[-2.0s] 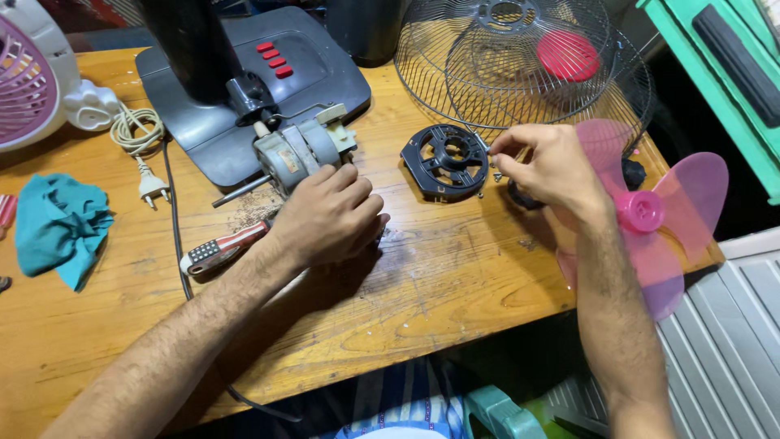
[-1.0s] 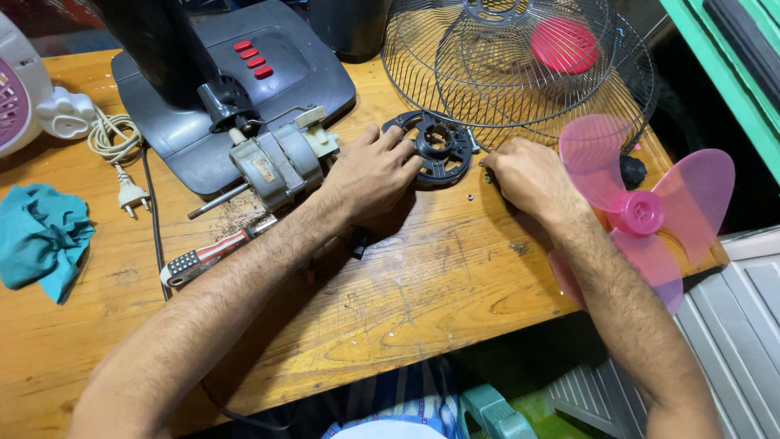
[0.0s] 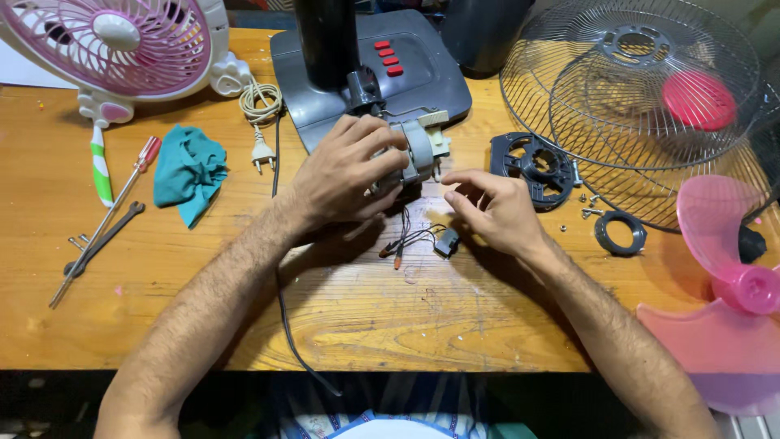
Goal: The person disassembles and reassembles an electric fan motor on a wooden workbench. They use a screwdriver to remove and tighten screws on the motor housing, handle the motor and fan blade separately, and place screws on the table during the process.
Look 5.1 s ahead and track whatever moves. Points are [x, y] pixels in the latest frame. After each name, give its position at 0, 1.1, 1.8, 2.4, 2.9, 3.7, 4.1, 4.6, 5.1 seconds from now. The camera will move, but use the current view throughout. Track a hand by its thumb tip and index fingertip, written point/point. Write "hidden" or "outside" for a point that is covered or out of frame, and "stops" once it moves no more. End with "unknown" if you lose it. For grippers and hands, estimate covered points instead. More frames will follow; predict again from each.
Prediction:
long silver bolt: hidden [419, 189] [425, 184] [534, 164] [602, 176] [615, 158] [620, 162] [659, 107] [625, 102]
left hand: [394, 185]/[398, 162] [391, 199]/[389, 184] [410, 196]/[411, 179] [487, 193]/[483, 181] [550, 214]/[557, 195] [597, 197]/[581, 186] [593, 200]/[584, 190] [611, 124]/[608, 124] [594, 98]/[602, 89]
right hand: [450, 195]/[447, 181] [425, 194]/[424, 184] [438, 193]/[433, 185] [548, 165]/[547, 155] [612, 171]/[606, 160] [635, 164]/[633, 154] [639, 161]/[637, 151] [679, 106]/[675, 97] [630, 111]/[637, 100]

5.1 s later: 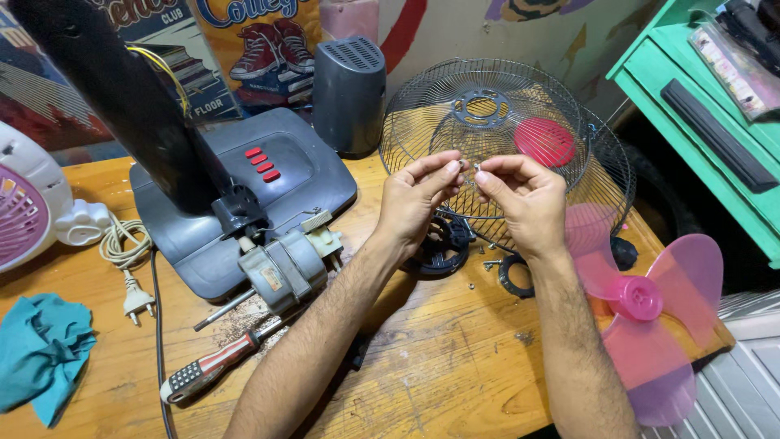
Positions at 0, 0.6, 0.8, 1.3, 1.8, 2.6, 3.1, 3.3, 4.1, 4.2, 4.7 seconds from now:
long silver bolt: [475, 167] [464, 167] [465, 167] [468, 170] [474, 175] [465, 175] [479, 182] [475, 173] [471, 181] [470, 181] [477, 233]
left hand: [450, 168]/[456, 155] [457, 174]/[453, 158] [457, 174]/[452, 159] [457, 178]/[447, 165] [456, 179]/[447, 167] [458, 165]/[462, 183] [469, 185]/[472, 169] [463, 177]/[463, 162] [461, 188]/[462, 174] [461, 189]/[461, 173] [475, 256]/[464, 234]
right hand: [481, 175]/[484, 164] [473, 174]/[477, 165] [472, 172]/[480, 159] [480, 167]/[486, 157] [496, 161]/[482, 166] [479, 170]/[478, 172] [492, 164]/[480, 195] [493, 164]/[477, 181] [488, 159]/[471, 193] [485, 163]/[467, 185] [485, 233]/[480, 222]

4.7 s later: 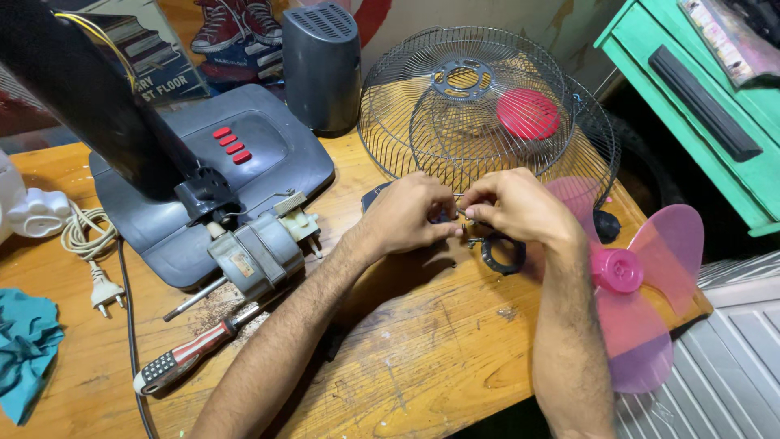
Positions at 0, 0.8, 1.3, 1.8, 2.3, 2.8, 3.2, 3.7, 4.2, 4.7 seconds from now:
long silver bolt: [462, 212] [455, 223] [452, 229] [452, 229] [452, 229] hidden hidden hidden hidden hidden
short silver screw: hidden hidden hidden hidden hidden [457, 226] [455, 178] [435, 156] [433, 154] hidden
left hand: [460, 236]/[449, 214] [448, 263]/[441, 256] [444, 235]/[441, 222] [439, 223]/[433, 214] [440, 221]/[433, 212] [440, 219]/[432, 212] [434, 178]/[431, 174] [422, 161]/[429, 154] [424, 162]/[427, 149] [443, 172]/[443, 159]
right hand: [471, 212]/[465, 201] [453, 223]/[452, 214] [481, 235]/[476, 228] [478, 234]/[475, 227] [476, 233]/[470, 223] [469, 224]/[468, 222] [458, 181]/[461, 171] [443, 160]/[446, 150] [445, 150]/[446, 150] [456, 141]/[450, 172]

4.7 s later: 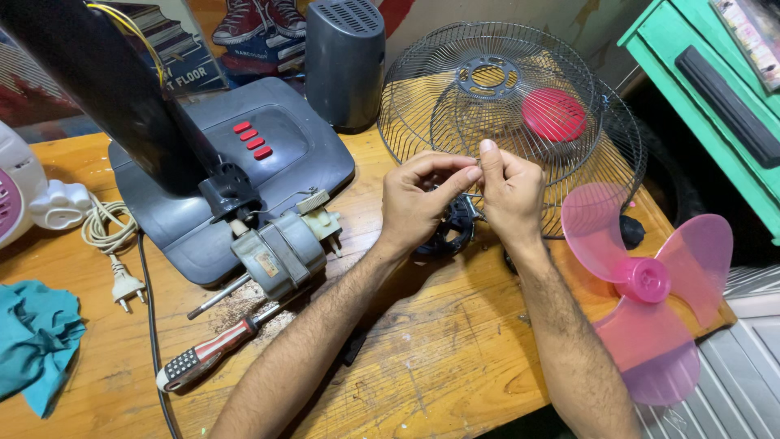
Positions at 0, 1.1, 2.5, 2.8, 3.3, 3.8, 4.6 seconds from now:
short silver screw: hidden [470, 159] [478, 194] [483, 225] [481, 234] hidden hidden
left hand: [473, 175]/[473, 161] [462, 167]/[449, 147] [475, 204]/[469, 172] [452, 231]/[453, 206] [439, 221]/[441, 209] [445, 224]/[442, 212] [283, 252]/[266, 236]
right hand: [487, 143]/[478, 175] [486, 145]/[463, 163] [489, 198]/[487, 186] [499, 224]/[492, 219] [499, 229]/[491, 228] [489, 233]/[485, 226] [335, 301]/[319, 243]

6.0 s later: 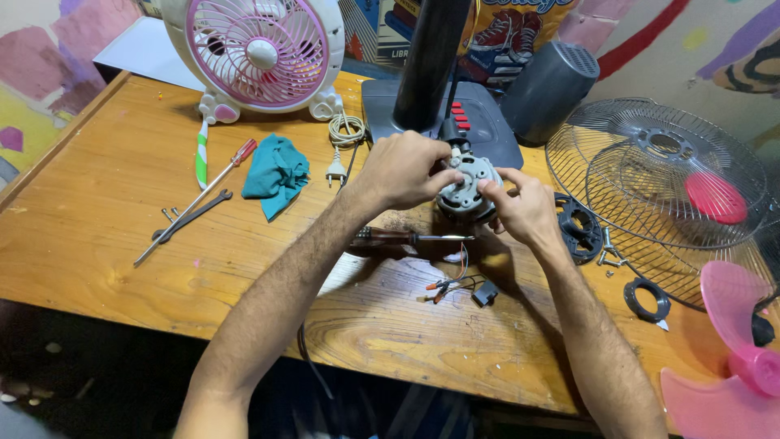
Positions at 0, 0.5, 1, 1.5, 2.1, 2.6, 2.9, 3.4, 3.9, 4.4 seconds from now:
grey metal fan motor: [466, 190] [482, 185] [489, 179] [492, 178] [506, 178] [510, 170] [522, 172] [521, 184] [502, 196] [493, 197]
left hand: [459, 177]/[441, 169] [496, 159]/[471, 153] [467, 211]/[466, 176] [466, 198]/[481, 172] [475, 173]/[497, 165] [488, 172]/[503, 159] [514, 178]/[524, 164] [531, 178]/[543, 165] [517, 190]/[536, 176] [521, 190]/[526, 177]
right hand: [483, 183]/[490, 173] [508, 173]/[492, 190] [523, 166]/[504, 185] [523, 166]/[503, 182] [534, 167]/[518, 182] [539, 157]/[521, 172] [553, 150]/[536, 156] [549, 149]/[532, 166] [527, 172]/[512, 180] [521, 182]/[512, 185]

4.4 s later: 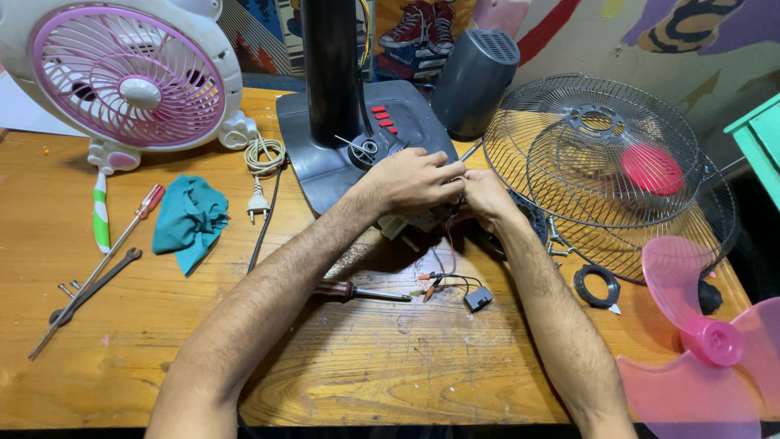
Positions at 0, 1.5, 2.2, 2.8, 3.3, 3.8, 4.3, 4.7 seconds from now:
grey metal fan motor: [431, 202] [425, 200] [430, 205] [430, 205] [445, 194] [437, 183] stops
screwdriver with stars-and-stripes handle: [339, 290] [344, 293] [402, 231] [496, 155] [532, 139] [519, 140] [513, 145] [512, 148]
left hand: [449, 198]/[451, 183] [358, 301]/[351, 267] [393, 246]/[400, 230] [490, 188]/[515, 185] [468, 220]/[478, 189] [462, 217]/[465, 198] [463, 217]/[461, 208] [462, 217]/[463, 201]
right hand: [454, 184]/[446, 188] [441, 187]/[446, 181] [434, 210]/[413, 191] [513, 142]/[491, 136] [542, 123]/[578, 91] [527, 123]/[570, 93] [519, 127]/[560, 100] [518, 130]/[558, 106]

